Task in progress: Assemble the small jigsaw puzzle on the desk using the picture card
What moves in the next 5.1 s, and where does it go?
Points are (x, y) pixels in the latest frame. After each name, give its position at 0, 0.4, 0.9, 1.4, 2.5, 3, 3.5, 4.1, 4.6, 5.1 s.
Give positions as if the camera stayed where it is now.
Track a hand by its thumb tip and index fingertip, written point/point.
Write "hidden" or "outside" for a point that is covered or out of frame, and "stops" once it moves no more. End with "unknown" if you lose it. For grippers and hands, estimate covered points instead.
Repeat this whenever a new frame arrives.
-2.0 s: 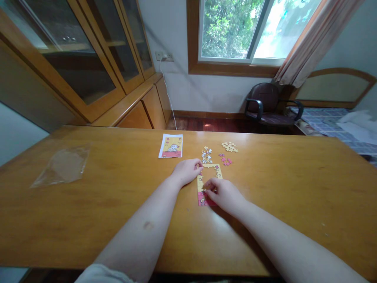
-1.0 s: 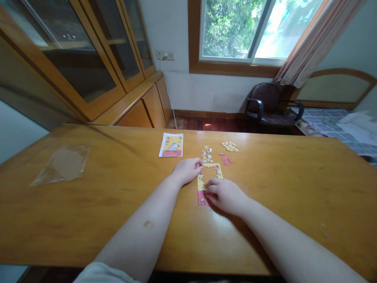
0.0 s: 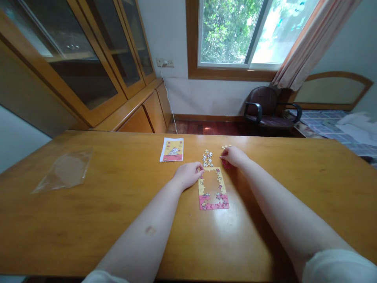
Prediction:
pink and white jigsaw piece: (221, 158) (221, 158) (221, 159) (220, 159) (211, 195) stops
left hand: (202, 172)/(202, 172) (202, 172)/(202, 172) (202, 172)/(202, 172) (202, 172)/(202, 172) (202, 172)/(201, 172) (202, 172)/(202, 172) (202, 172)/(201, 172) (201, 176)/(200, 174) (199, 194)/(198, 186) (199, 190)/(195, 185)
right hand: (221, 158)/(223, 159) (221, 159)/(223, 162) (222, 159)/(222, 157) (222, 162)/(220, 162) (214, 195)/(210, 196) (213, 200)/(210, 198) (214, 199)/(210, 201) (222, 193)/(220, 193) (229, 194)/(229, 192) (226, 195)/(222, 195)

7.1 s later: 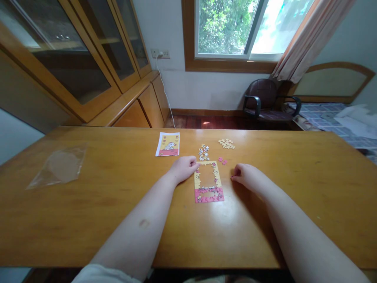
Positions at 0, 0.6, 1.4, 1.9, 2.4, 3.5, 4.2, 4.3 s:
pink jigsaw piece: (232, 178) (216, 193) (218, 192) (217, 192) (218, 192) (216, 194) stops
right hand: (234, 178)/(236, 177) (220, 195)/(217, 193) (221, 193)/(221, 191) (220, 193)/(220, 190) (220, 194)/(221, 191) (220, 196)/(218, 196) stops

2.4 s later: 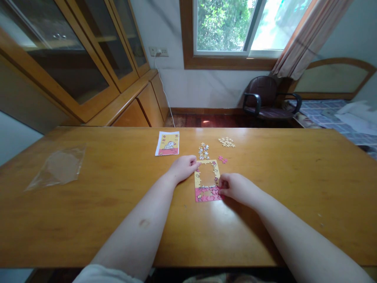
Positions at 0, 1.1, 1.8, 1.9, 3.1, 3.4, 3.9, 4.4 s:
pink jigsaw piece: (224, 160) (224, 160) (224, 160) (224, 160) (226, 168) (228, 170) (225, 177) (215, 184)
right hand: (221, 193)/(221, 189) (220, 195)/(219, 195) (221, 194)/(220, 195) (220, 193)/(220, 195) (228, 169)/(227, 168) (232, 171)/(228, 172) (228, 178)/(230, 179) (219, 185)/(217, 186)

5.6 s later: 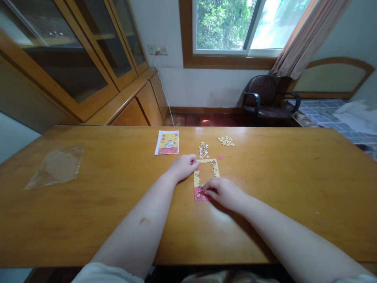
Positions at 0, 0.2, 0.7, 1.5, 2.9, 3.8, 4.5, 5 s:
pink jigsaw piece: (220, 157) (220, 157) (220, 157) (220, 157) (224, 165) (225, 177) (226, 180) (214, 190)
right hand: (207, 192)/(203, 194) (207, 192)/(203, 194) (206, 192)/(202, 194) (208, 198)/(202, 198) (224, 166)/(225, 166) (225, 178)/(226, 176) (227, 182)/(228, 180) (217, 192)/(214, 193)

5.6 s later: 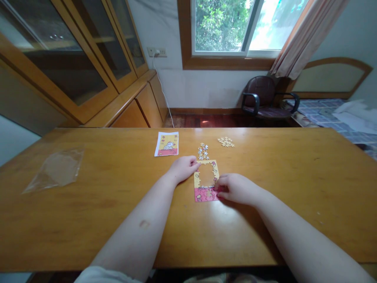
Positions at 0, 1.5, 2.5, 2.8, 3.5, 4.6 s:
white patterned jigsaw piece: hidden (206, 157) (206, 157) (206, 157) (206, 157) (217, 155)
left hand: (199, 165)/(192, 169) (199, 165)/(192, 169) (195, 160)/(195, 157) (199, 163)/(201, 156) (199, 170)/(201, 161) (197, 162)/(197, 164)
right hand: (220, 194)/(217, 194) (211, 194)/(210, 193) (208, 180)/(209, 163) (211, 176)/(211, 162) (212, 177)/(212, 162) (220, 158)/(215, 156)

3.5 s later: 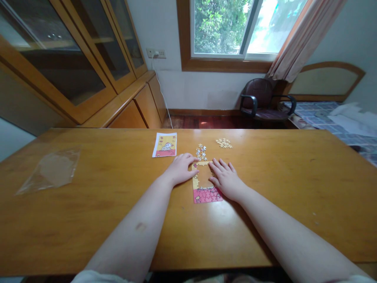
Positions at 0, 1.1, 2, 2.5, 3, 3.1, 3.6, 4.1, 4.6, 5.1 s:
white patterned jigsaw piece: (204, 158) (215, 156) (221, 169) (225, 178) (225, 185) (224, 185) (213, 189) (213, 190) (211, 187) (210, 186)
left hand: (197, 171)/(199, 162) (195, 163)/(195, 165) stops
right hand: (210, 178)/(210, 163) (218, 159)/(213, 158) (226, 170)/(224, 170) (228, 178)/(227, 177) (228, 186)/(229, 187) (227, 186)/(227, 187) (216, 189)/(215, 189) (222, 207)/(216, 199) (221, 205)/(215, 190) (219, 204)/(214, 188)

